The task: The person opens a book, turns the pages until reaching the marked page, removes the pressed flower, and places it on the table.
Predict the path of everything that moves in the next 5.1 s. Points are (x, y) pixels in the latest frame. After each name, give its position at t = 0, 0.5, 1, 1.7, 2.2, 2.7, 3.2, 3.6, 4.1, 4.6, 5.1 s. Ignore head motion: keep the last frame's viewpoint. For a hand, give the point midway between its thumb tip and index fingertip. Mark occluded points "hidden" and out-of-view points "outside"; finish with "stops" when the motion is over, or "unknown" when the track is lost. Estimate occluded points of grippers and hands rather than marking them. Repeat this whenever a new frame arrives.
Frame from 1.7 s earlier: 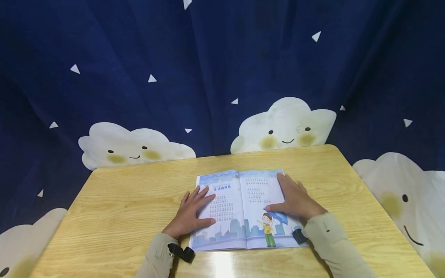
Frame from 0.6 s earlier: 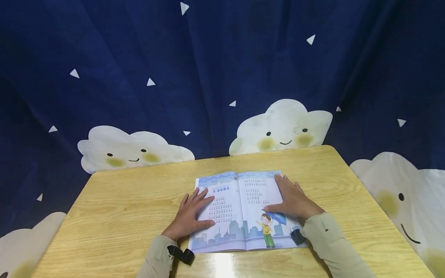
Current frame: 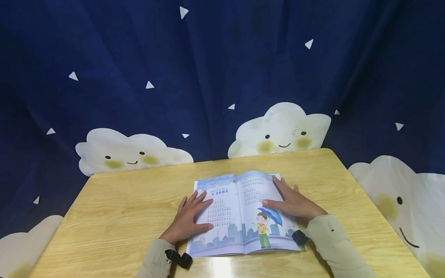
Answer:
left hand: (215, 212) (215, 212) (215, 212) (215, 212) (215, 211) (215, 211) (200, 193) (194, 188) (200, 192) (214, 207) (215, 211)
right hand: (271, 189) (268, 181) (273, 175) (277, 173) (257, 191) (241, 206) (235, 211) (231, 214) stops

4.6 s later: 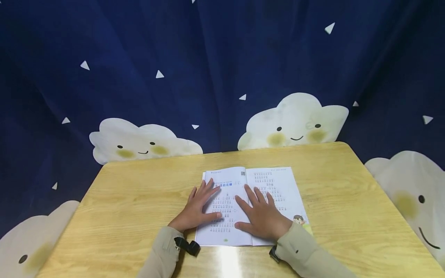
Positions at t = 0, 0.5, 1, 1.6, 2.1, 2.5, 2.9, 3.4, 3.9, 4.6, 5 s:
right hand: (238, 209) (239, 206) (268, 182) (274, 186) (275, 186) (276, 186) (276, 187) (275, 186) (277, 175) (290, 164) (288, 167)

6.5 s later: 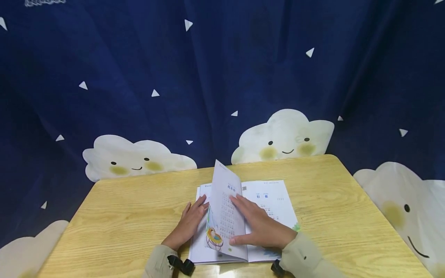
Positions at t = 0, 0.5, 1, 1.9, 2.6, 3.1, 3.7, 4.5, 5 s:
left hand: (208, 206) (200, 197) (199, 195) (216, 213) (218, 218) (219, 221) (219, 222) unknown
right hand: (233, 217) (225, 222) (223, 223) (222, 227) (260, 197) (273, 197) (274, 199) (273, 199) (272, 193)

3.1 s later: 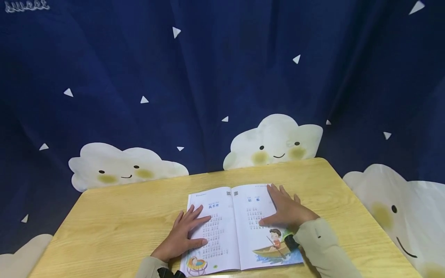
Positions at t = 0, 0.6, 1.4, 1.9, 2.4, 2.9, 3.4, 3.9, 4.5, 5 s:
right hand: (265, 202) (266, 204) (265, 203) (264, 198) (265, 201) (267, 199) (266, 191) (274, 176) (263, 188) (240, 216)

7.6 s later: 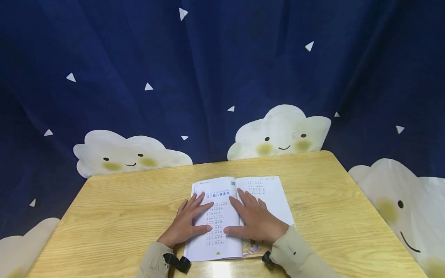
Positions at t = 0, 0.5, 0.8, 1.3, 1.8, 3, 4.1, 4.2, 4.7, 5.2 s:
right hand: (229, 212) (252, 194) (265, 190) (267, 192) (267, 193) (269, 194) (269, 194) (269, 194) (267, 190) (269, 180)

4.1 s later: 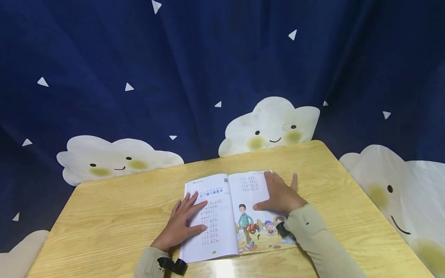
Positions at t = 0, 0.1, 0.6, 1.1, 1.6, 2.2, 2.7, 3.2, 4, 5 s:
left hand: (209, 214) (209, 214) (209, 214) (209, 214) (209, 213) (208, 214) (208, 213) (207, 214) (186, 194) (184, 195)
right hand: (262, 189) (261, 189) (259, 185) (260, 176) (270, 164) (270, 168) (249, 190) (231, 208) (221, 215) (221, 217)

